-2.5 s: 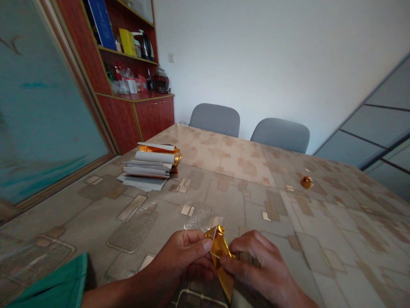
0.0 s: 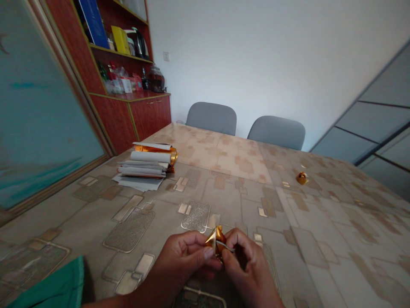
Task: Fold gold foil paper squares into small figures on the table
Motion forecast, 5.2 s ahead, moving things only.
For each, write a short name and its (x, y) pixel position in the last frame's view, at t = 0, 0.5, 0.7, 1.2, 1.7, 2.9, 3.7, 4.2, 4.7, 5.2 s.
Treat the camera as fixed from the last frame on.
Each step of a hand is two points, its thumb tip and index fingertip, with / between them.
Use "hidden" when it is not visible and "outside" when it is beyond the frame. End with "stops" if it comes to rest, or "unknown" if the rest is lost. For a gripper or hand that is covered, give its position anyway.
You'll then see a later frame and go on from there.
folded gold foil paper: (217, 241) (217, 241) (218, 242) (219, 244) (217, 243) (214, 253) stops
left hand: (221, 248)/(217, 254) (221, 248)/(219, 254) (222, 253)/(219, 259) (222, 254)/(218, 262) (219, 249)/(218, 260) (220, 272)/(227, 274) (219, 273)/(225, 277) (219, 269)/(224, 276) stops
right hand: (219, 249)/(228, 260) (221, 247)/(228, 262) (220, 249)/(228, 263) (218, 260)/(220, 270) (218, 254)/(227, 266) (216, 259)/(220, 271) (225, 257)/(229, 269) (229, 252)/(226, 263) (219, 262)/(225, 268) (217, 259)/(225, 269)

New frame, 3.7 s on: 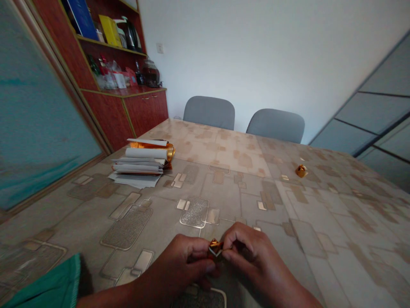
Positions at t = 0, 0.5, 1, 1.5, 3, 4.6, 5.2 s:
folded gold foil paper: (215, 248) (216, 248) (215, 247) (213, 247) (216, 244) (220, 243) (218, 238)
left hand: (219, 267)/(225, 271) (219, 263)/(224, 269) (218, 262)/(221, 270) (219, 262)/(222, 269) (216, 252)/(219, 256) (219, 245)/(215, 246) (217, 233)/(211, 240)
right hand: (224, 251)/(229, 262) (228, 246)/(226, 257) (218, 256)/(225, 262) (216, 253)/(224, 263) (217, 254)/(224, 266) (220, 245)/(226, 261) (224, 242)/(229, 259)

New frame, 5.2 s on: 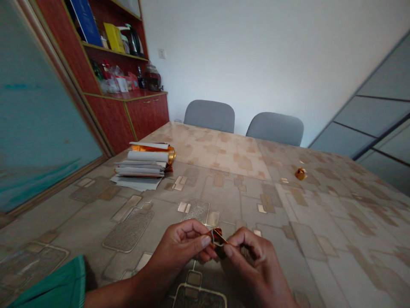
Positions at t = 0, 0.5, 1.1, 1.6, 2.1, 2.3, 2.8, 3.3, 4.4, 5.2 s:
folded gold foil paper: (218, 240) (218, 235) (219, 249) (219, 264) (219, 263) (222, 266) (222, 256) (221, 250) (218, 251) (217, 254)
left hand: (217, 236)/(211, 243) (216, 235)/(209, 240) (216, 239)/(213, 248) (218, 252)/(214, 260) (220, 252)/(218, 266) (221, 256)/(223, 274) (219, 249)/(221, 266) (215, 245)/(209, 260) (224, 249)/(211, 250) (223, 242)/(209, 248)
right hand: (224, 245)/(229, 262) (224, 242)/(227, 255) (235, 249)/(226, 265) (227, 255)/(222, 273) (230, 249)/(218, 277) (229, 255)/(213, 281) unknown

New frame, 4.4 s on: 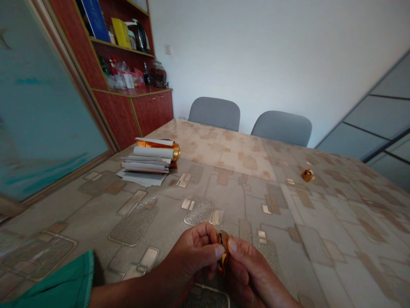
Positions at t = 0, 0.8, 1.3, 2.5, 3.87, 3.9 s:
left hand: (229, 249)/(215, 249) (227, 241)/(213, 247) (229, 250)/(215, 248) (220, 234)/(218, 247) (226, 248)/(227, 239) (226, 250)/(227, 240)
right hand: (238, 237)/(234, 274) (233, 240)/(225, 277) (235, 240)/(220, 268) (233, 241)/(247, 274) (235, 246)/(236, 273) (234, 246)/(235, 273)

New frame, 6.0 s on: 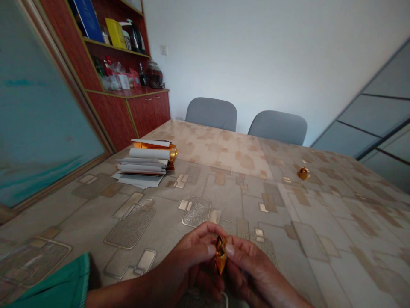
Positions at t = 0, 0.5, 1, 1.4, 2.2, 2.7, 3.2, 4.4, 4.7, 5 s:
folded gold foil paper: (220, 255) (219, 256) (219, 258) (223, 257) (224, 251) (224, 251) (225, 250) (221, 251) (226, 244) (227, 241)
left hand: (221, 246)/(224, 243) (226, 251)/(225, 244) (226, 254)/(224, 246) (223, 246)/(226, 246) (219, 244)/(226, 243) (221, 245)/(228, 242) (217, 243)/(224, 234) (222, 248)/(229, 239) (223, 247)/(228, 236) (219, 249)/(226, 233)
right hand: (228, 244)/(224, 272) (225, 249)/(218, 272) (218, 255)/(220, 288) (220, 253)/(222, 282) (229, 243)/(216, 267) (223, 249)/(215, 264) (231, 238)/(219, 264) (227, 270)/(222, 230) (225, 255)/(224, 239) (231, 252)/(226, 230)

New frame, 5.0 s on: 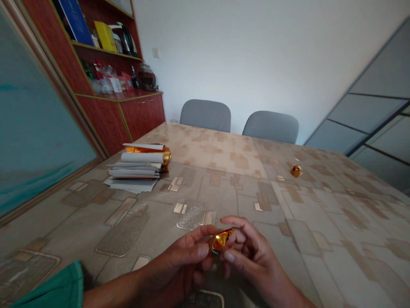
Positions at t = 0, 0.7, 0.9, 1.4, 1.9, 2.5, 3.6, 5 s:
folded gold foil paper: (221, 242) (217, 240) (217, 239) (219, 235) (213, 230) (215, 233) stops
left hand: (213, 250)/(220, 235) (207, 243)/(211, 235) (205, 244)/(209, 237) (209, 248)/(214, 227) (211, 237)/(213, 219) (216, 245)/(212, 227) (218, 242)/(213, 229) (216, 242)/(214, 221)
right hand: (224, 253)/(220, 231) (221, 261)/(219, 265) (227, 253)/(217, 259) (225, 247)/(228, 252) (218, 252)/(207, 261) (223, 241)/(219, 250) (223, 239)/(221, 240) (217, 243)/(221, 243)

